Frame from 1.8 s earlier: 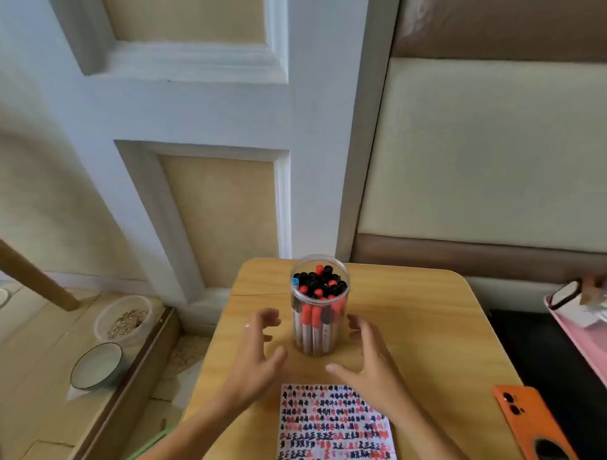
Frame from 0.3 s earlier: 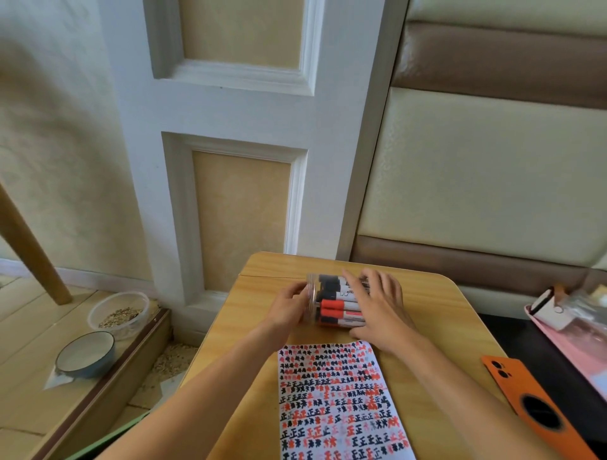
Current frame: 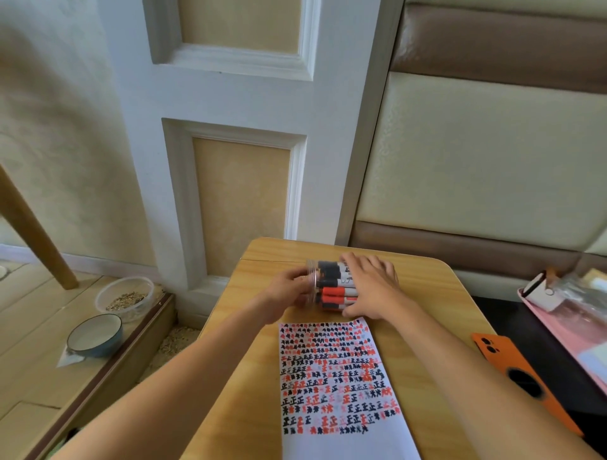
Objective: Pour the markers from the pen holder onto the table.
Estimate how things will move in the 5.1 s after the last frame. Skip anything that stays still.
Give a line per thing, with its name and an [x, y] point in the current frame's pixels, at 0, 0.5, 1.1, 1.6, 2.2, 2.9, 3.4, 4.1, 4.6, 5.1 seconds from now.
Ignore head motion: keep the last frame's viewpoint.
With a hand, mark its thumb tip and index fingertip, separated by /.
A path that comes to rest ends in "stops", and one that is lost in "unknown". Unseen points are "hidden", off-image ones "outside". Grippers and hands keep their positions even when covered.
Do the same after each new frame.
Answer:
clear plastic pen holder jar: [349, 285] [350, 289] [356, 294] [355, 298] [356, 299] [363, 298] [361, 296] [363, 271] [368, 268] [369, 260]
bunch of black and red markers: [340, 286] [338, 291] [342, 295] [341, 298] [341, 299] [340, 297] [338, 296] [336, 279] [338, 277] [331, 275]
left hand: [316, 277]/[322, 272] [312, 282]/[323, 277] [328, 292]/[327, 279] [327, 296]/[325, 287] [324, 295]/[323, 289] [288, 282]/[291, 287] [311, 282]/[317, 283] [300, 266]/[310, 270] stops
right hand: [339, 308]/[339, 252] [342, 304]/[334, 260] [343, 316]/[340, 260] [344, 321]/[336, 263] [344, 321]/[337, 265] [348, 322]/[345, 264] [342, 318]/[343, 262] [351, 286]/[333, 247] [355, 282]/[338, 241] [357, 276]/[331, 236]

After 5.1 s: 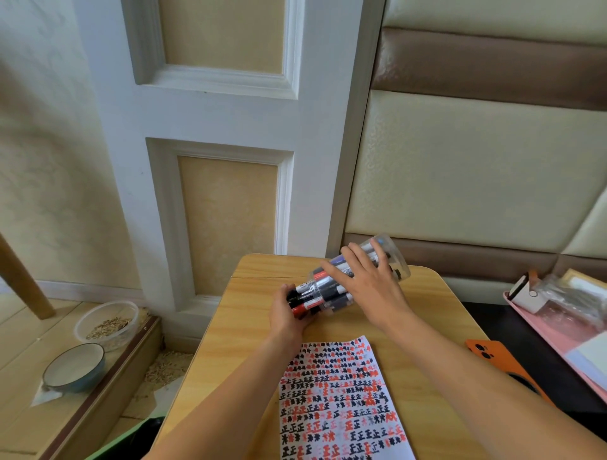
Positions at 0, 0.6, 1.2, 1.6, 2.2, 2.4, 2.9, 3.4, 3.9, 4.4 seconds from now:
clear plastic pen holder jar: [362, 272] [361, 287] [369, 290] [371, 295] [386, 294] stops
bunch of black and red markers: [325, 289] [332, 296] [331, 295] [329, 300] [323, 300] [322, 304] [329, 305] [326, 305] [324, 305] [321, 307]
left hand: [291, 286]/[302, 288] [297, 277]/[304, 280] [303, 272]/[302, 274] [310, 285]/[312, 282] [292, 279]/[289, 278] [297, 281]/[294, 276] [297, 280]/[299, 280] [297, 282]/[305, 278] [315, 296]/[310, 278] [316, 346]/[312, 285]
right hand: [352, 289]/[324, 250] [356, 319]/[335, 263] [361, 322]/[346, 265] [362, 323]/[348, 266] [376, 324]/[364, 268] stops

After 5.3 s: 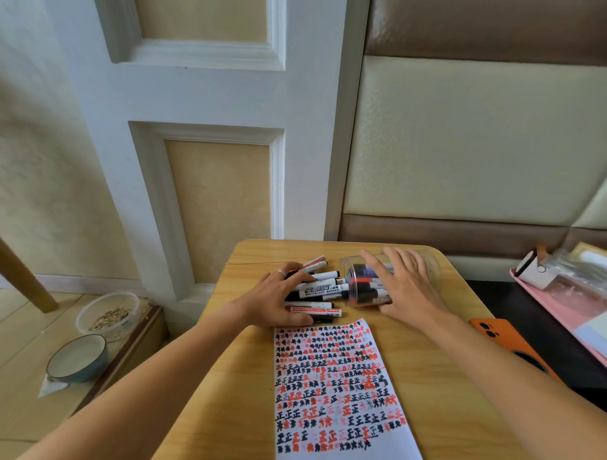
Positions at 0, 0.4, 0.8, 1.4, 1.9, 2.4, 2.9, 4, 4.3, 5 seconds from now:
clear plastic pen holder jar: [390, 277] [394, 278] [394, 281] [395, 282] [397, 279] [410, 283] [424, 294] [411, 293] [400, 293] [413, 292]
left hand: [312, 319]/[315, 279] [317, 319]/[314, 281] [314, 325]/[307, 274] [311, 323]/[307, 269] [316, 317]/[310, 275] [318, 314]/[305, 271] [319, 317]/[323, 284] [333, 326]/[325, 275] [335, 327]/[336, 282] [333, 324]/[336, 289]
right hand: [377, 307]/[367, 249] [381, 312]/[370, 251] [381, 304]/[368, 247] [376, 305]/[370, 247] [383, 309]/[372, 250] [397, 309]/[379, 250] [405, 321]/[396, 258] [396, 317]/[380, 255] [388, 318]/[369, 256] [403, 324]/[384, 260]

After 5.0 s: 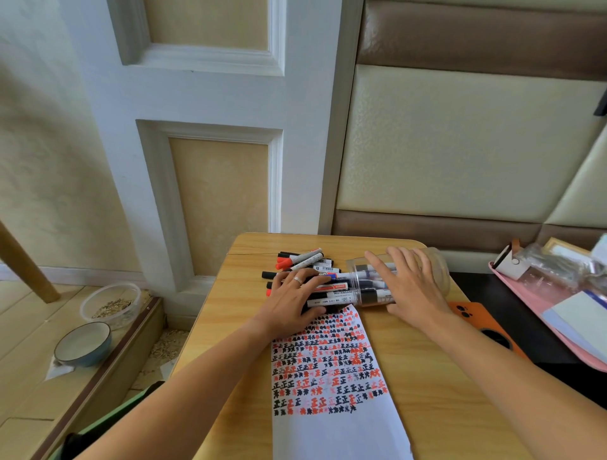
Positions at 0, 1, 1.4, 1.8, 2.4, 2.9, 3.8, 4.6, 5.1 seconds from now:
clear plastic pen holder jar: [397, 277] [398, 275] [411, 274] [408, 272] [419, 266] [399, 262] [391, 264] [368, 266] [367, 267]
left hand: [326, 305]/[329, 275] [314, 290]/[313, 256] [315, 297]/[315, 267] [317, 300]/[323, 266] [317, 300]/[320, 269] [316, 300]/[319, 268] [320, 301]/[320, 261] [334, 279]/[334, 262] [337, 282]/[340, 256]
right hand: [388, 306]/[372, 249] [384, 296]/[375, 242] [402, 298]/[387, 245] [407, 307]/[384, 249] [413, 301]/[396, 243] [393, 295]/[376, 237] [386, 296]/[369, 239] [369, 301]/[349, 244] [366, 301]/[346, 245]

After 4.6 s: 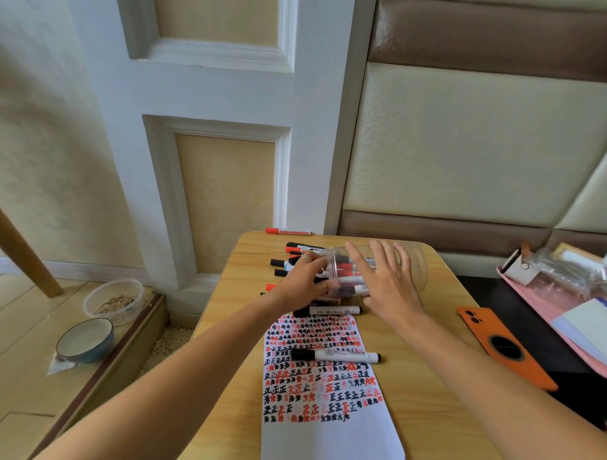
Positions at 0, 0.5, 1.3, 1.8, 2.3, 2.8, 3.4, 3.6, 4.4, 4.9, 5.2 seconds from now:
left hand: [341, 281]/[340, 264] [344, 284]/[347, 257] [344, 264]/[340, 280] [340, 260]/[343, 265] [352, 272]/[344, 280] [337, 272]/[337, 280] [352, 286]/[353, 281] [354, 286]/[354, 283] [354, 298]/[356, 280] [350, 302]/[353, 284] [358, 292]/[356, 282]
right hand: [375, 304]/[356, 246] [372, 304]/[354, 246] [366, 297]/[354, 240] [364, 293]/[358, 238] [368, 300]/[352, 243] stops

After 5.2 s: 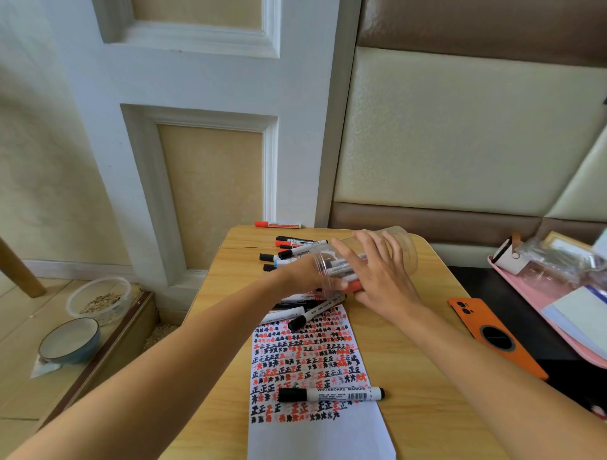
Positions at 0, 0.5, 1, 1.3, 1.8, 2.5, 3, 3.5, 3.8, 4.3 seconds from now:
clear plastic pen holder jar: [365, 262] [365, 264] [366, 268] [364, 267] [364, 253] [358, 256] [365, 258] [404, 261] [415, 259] [409, 252]
left hand: [350, 286]/[347, 276] [344, 285]/[344, 269] [342, 293]/[342, 275] [344, 294]/[342, 271] [349, 284]/[352, 264] [335, 289]/[344, 264] [325, 293]/[334, 267] [316, 287]/[323, 255] [313, 287]/[315, 267] [315, 291]/[317, 272]
right hand: [362, 296]/[340, 241] [358, 296]/[339, 241] [360, 302]/[342, 243] [358, 302]/[340, 243] [367, 288]/[338, 236] [355, 284]/[333, 237] [362, 277]/[340, 236] [390, 292]/[385, 235] [392, 283]/[410, 229] [382, 251]/[438, 230]

